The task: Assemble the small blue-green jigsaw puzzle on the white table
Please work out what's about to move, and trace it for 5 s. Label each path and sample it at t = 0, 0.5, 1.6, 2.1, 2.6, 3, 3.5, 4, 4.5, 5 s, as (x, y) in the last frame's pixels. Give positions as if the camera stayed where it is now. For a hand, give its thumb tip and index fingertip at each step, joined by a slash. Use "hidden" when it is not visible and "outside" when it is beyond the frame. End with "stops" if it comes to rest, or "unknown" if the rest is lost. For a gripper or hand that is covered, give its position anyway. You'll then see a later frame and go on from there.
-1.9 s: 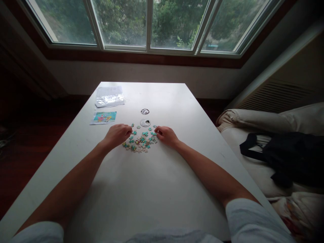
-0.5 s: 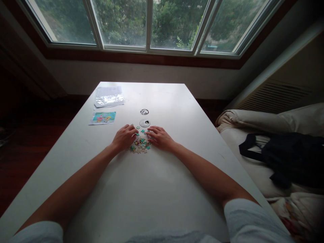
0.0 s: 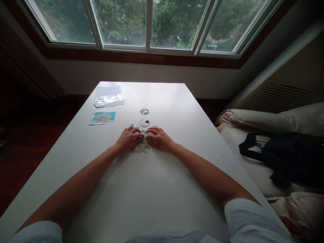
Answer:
left hand: (141, 138)/(145, 137) (142, 141)/(143, 140) (141, 138)/(141, 137) (141, 139)/(140, 138) (139, 136)/(140, 137) (140, 139)/(141, 138) (139, 137)/(140, 137) (140, 146)/(139, 144) (135, 141)/(138, 140) (135, 140)/(137, 139)
right hand: (149, 142)/(146, 139) (151, 135)/(150, 136) (147, 145)/(146, 143) stops

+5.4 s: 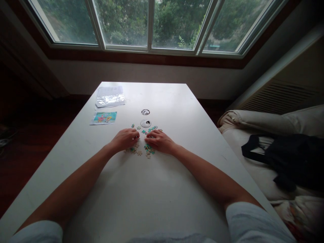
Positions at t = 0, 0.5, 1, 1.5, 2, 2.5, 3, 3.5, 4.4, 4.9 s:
pink puzzle piece: hidden hidden hidden (160, 131) (159, 130) (160, 130) (164, 127) (168, 126) (160, 129) hidden
left hand: (137, 139)/(138, 140) (138, 143)/(135, 143) (137, 144)/(136, 143) (138, 147)/(138, 146) (135, 153)/(133, 152) (135, 148)/(134, 151) (138, 142)/(139, 144) (143, 146)/(146, 145) (143, 142)/(143, 142) (144, 144)/(145, 144)
right hand: (148, 143)/(145, 142) (149, 141)/(146, 140) (153, 150)/(153, 146) (152, 151)/(152, 148) (158, 131)/(158, 132) (161, 130)/(160, 130) (164, 127)/(163, 127) (166, 126)/(165, 126) (161, 129)/(159, 129) (158, 131)/(156, 132)

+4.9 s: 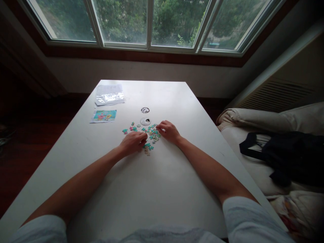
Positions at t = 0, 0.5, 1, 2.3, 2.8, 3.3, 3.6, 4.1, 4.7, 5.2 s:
left hand: (144, 141)/(145, 142) (146, 144)/(147, 143) (146, 147)/(147, 148) (139, 147)/(137, 149) (131, 142)/(127, 142) (132, 149)/(129, 146) (133, 146)/(130, 146) (132, 132)/(131, 134) (129, 139)/(125, 140) (128, 149)/(124, 147)
right hand: (158, 128)/(156, 129) (157, 129)/(156, 131) (157, 130)/(156, 131) (148, 152)/(150, 152) (155, 143)/(158, 143) (155, 139)/(159, 140) (156, 135)/(160, 137) (157, 133)/(160, 135) stops

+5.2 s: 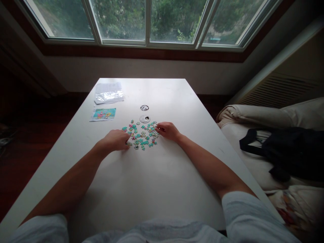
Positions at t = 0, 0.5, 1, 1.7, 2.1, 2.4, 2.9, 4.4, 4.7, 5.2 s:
left hand: (128, 147)/(124, 145) (124, 141)/(124, 141) (126, 146)/(126, 147) (125, 135)/(121, 138) (126, 141)/(122, 139) (126, 137)/(125, 135) (124, 136)/(123, 136) (124, 139)/(123, 139) (124, 136)/(122, 136) (129, 136)/(127, 138)

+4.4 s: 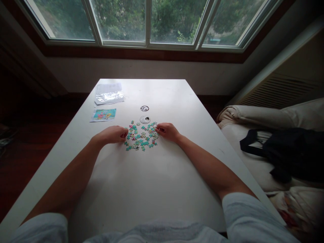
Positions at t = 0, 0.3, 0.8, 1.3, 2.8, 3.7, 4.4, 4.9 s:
left hand: (124, 140)/(123, 139) (124, 137)/(122, 137) (128, 136)/(126, 138) (136, 138)/(135, 139) (132, 129)/(137, 129) (133, 136)/(134, 135) (137, 137)/(136, 136) (135, 136)/(136, 135)
right hand: (157, 130)/(159, 132) (157, 130)/(159, 132) (157, 130)/(159, 133) (153, 133)/(155, 135) (147, 141)/(143, 136) (147, 136)/(146, 135) (143, 135)/(143, 133) (145, 135)/(145, 133)

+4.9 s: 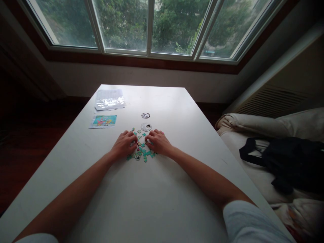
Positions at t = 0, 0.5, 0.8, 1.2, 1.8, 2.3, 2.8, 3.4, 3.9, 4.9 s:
right hand: (146, 144)/(146, 141) (144, 142)/(146, 140) (146, 144)/(145, 141) (146, 143)/(146, 140) (145, 143)/(146, 141) (148, 141)/(147, 141) (146, 141)/(145, 141) (144, 142)/(144, 142) (145, 141)/(144, 143) (156, 136)/(155, 137)

